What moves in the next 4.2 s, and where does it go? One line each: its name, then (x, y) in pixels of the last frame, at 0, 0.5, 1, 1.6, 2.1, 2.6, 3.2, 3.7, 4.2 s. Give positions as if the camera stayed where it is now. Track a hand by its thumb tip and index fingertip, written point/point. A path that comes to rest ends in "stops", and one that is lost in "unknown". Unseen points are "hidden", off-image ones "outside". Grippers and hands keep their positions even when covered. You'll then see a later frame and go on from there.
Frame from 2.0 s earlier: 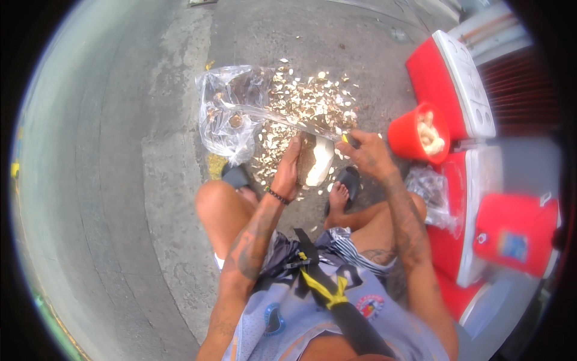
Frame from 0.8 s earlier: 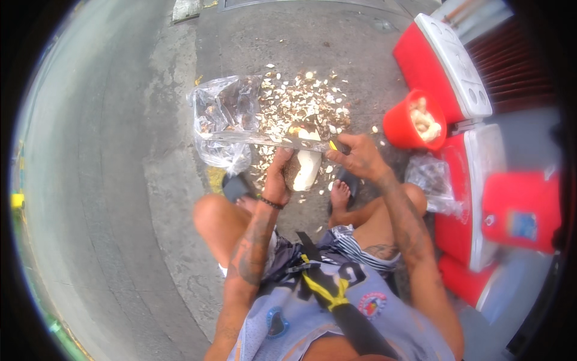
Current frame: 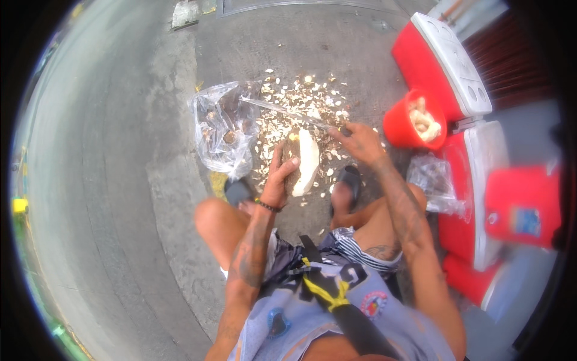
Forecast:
partly peeled cassava root: (300, 162) (303, 164) (292, 156) (280, 151) (286, 154) (281, 154) (285, 153) (288, 158) (288, 156)
machete with black and yellow handle: (296, 115) (272, 144) (297, 97) (262, 191) (259, 190) (265, 173) (261, 165) (289, 118) (254, 170)
left hand: (296, 159)/(289, 139) (291, 158)/(294, 143) (267, 153)/(292, 145) (258, 138)/(279, 132) (274, 139)/(285, 135) (281, 142)/(290, 139) (267, 142)/(286, 137) (270, 143)/(288, 139) (270, 144)/(292, 140)
right hand: (326, 137)/(347, 144) (323, 157)/(341, 155) (334, 132)/(343, 146) (310, 191)/(333, 172) (305, 191)/(329, 170) (308, 179)/(333, 163) (311, 174)/(335, 167) (320, 148)/(339, 153) (304, 172)/(327, 165)

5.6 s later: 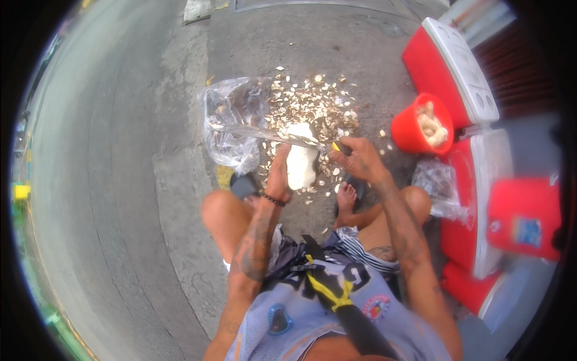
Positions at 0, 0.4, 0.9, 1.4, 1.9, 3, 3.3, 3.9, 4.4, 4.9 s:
partly peeled cassava root: (302, 157) (303, 157) (301, 156) (295, 153) (288, 151) (290, 150) (291, 158) (294, 152) (292, 158) (297, 159)
machete with black and yellow handle: (279, 137) (300, 117) (289, 121) (297, 119) (272, 178) (274, 178) (284, 141) (260, 170) (288, 149) (290, 139)
left hand: (287, 141)/(306, 141) (287, 142)/(307, 140) (308, 155)/(297, 137) (302, 159)/(286, 134) (271, 137)/(290, 132) (286, 142)/(295, 138) (276, 141)/(294, 137) (280, 142)/(298, 137) stops
right hand: (328, 152)/(344, 152) (337, 143)/(352, 153) (337, 149)/(353, 154) (339, 147)/(352, 159) (321, 190)/(341, 182) (321, 182)/(344, 169) (321, 160)/(343, 159) (313, 179)/(335, 173) (326, 168)/(346, 166) (335, 146)/(345, 159)

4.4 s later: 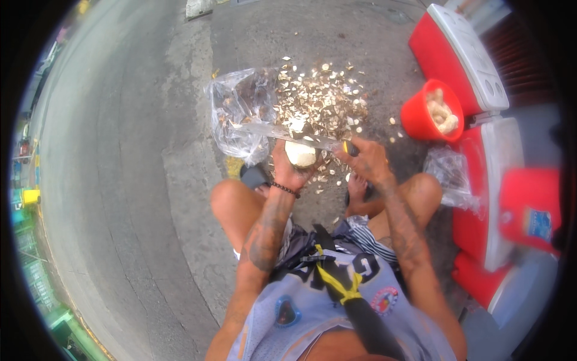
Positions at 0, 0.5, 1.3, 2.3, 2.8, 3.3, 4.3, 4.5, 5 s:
partly peeled cassava root: (300, 146) (305, 147) (305, 143) (312, 149) (309, 148) stops
machete with black and yellow handle: (296, 137) (298, 128) (301, 113) (314, 100) (278, 149) (274, 143) (307, 103) (331, 98) (283, 122)
left hand: (286, 133)/(304, 128) (288, 132)/(308, 127) (287, 128)/(309, 123) (296, 134)/(317, 131) (290, 135)/(316, 132) (291, 133)/(312, 131) (292, 132)/(310, 127) (286, 132)/(312, 128) (290, 135)/(311, 133)
right hand: (335, 156)/(355, 153) (343, 133)/(354, 146) (334, 148)/(343, 154) (340, 130)/(348, 141) (328, 159)/(348, 154) (326, 162)/(343, 159) (337, 139)/(350, 149) (344, 141)/(348, 149) (334, 152)/(351, 152)

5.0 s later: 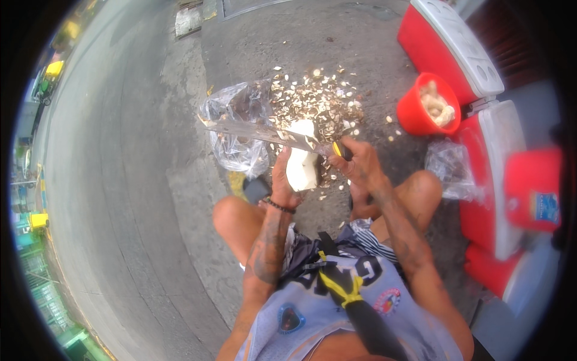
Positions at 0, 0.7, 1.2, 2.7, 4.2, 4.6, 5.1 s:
partly peeled cassava root: (303, 156) (300, 163) (292, 150) (296, 152) (294, 149) (297, 153) (294, 157)
machete with black and yellow handle: (275, 135) (277, 126) (322, 114) (274, 187) (263, 179) (273, 163) (291, 126)
left hand: (284, 147)/(305, 143) (282, 155)/(311, 150) (268, 145)/(293, 136) (278, 137)/(295, 135) (275, 141)/(294, 131) (287, 145)/(303, 135) (275, 143)/(297, 137)
right hand: (328, 160)/(346, 157) (331, 146)/(347, 148) (335, 142)/(339, 161) (324, 185)/(344, 164) (316, 177)/(336, 164) (325, 169)/(346, 163) (333, 150)/(351, 150)

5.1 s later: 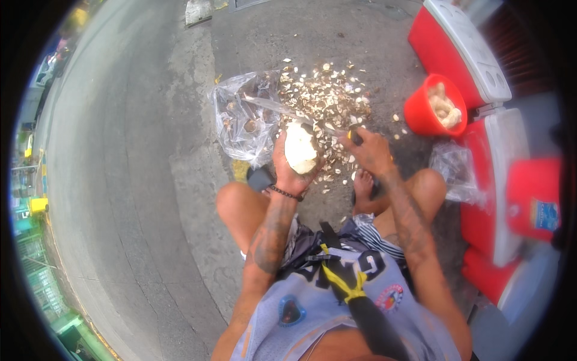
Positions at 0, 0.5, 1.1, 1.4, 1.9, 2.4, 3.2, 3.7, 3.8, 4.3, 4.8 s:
partly peeled cassava root: (301, 147) (304, 146) (309, 148) (309, 147) (303, 135) (300, 140) (313, 151) (313, 152) (313, 153) (315, 159) (311, 160)
machete with black and yellow handle: (299, 116) (270, 158) (278, 129) (274, 131) (322, 93) (304, 115) (320, 101) (282, 125) (308, 98) (291, 125) (306, 104)
left hand: (283, 132)/(306, 127) (285, 132)/(306, 126) (286, 136)/(310, 128) (290, 136)/(314, 129) (321, 142)/(281, 122) (277, 134)/(297, 125) (292, 139)/(310, 131) (294, 138)/(315, 136) (294, 141)/(316, 137) (304, 152)/(314, 133) (294, 159)/(309, 133)
right hand: (341, 142)/(358, 143) (321, 163)/(344, 156) (329, 154)/(344, 153) (324, 154)/(339, 150) (345, 136)/(345, 152) (342, 153)/(351, 158) (343, 133)/(353, 143) (333, 147)/(348, 153) (338, 134)/(352, 147) (346, 153)/(361, 151) (351, 147)/(361, 154)

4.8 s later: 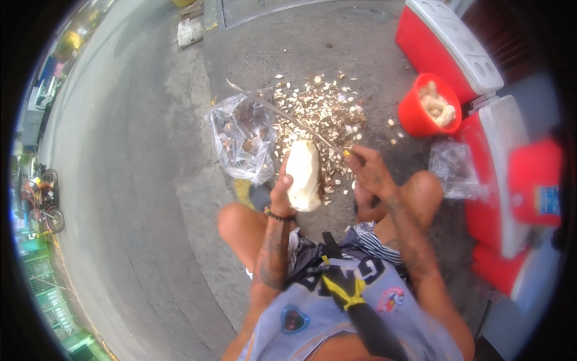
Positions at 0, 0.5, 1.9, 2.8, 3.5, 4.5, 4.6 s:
partly peeled cassava root: (305, 175) (303, 175) (301, 159) (298, 168) (301, 165) (307, 169) (299, 168)
machete with black and yellow handle: (296, 122) (284, 151) (276, 200) (293, 148) (293, 146) (278, 160) (309, 130)
left hand: (287, 176)/(301, 149) (301, 180)/(296, 147) (285, 150)/(299, 144) (278, 152)/(294, 143) (282, 153)/(298, 146) (303, 163)/(308, 147) (284, 156)/(300, 145)
right hand: (342, 159)/(354, 164) (345, 168)/(364, 167) (322, 202)/(346, 184) (337, 167)/(359, 169) (340, 164)/(358, 169) (325, 175)/(345, 172) (339, 155)/(358, 165)

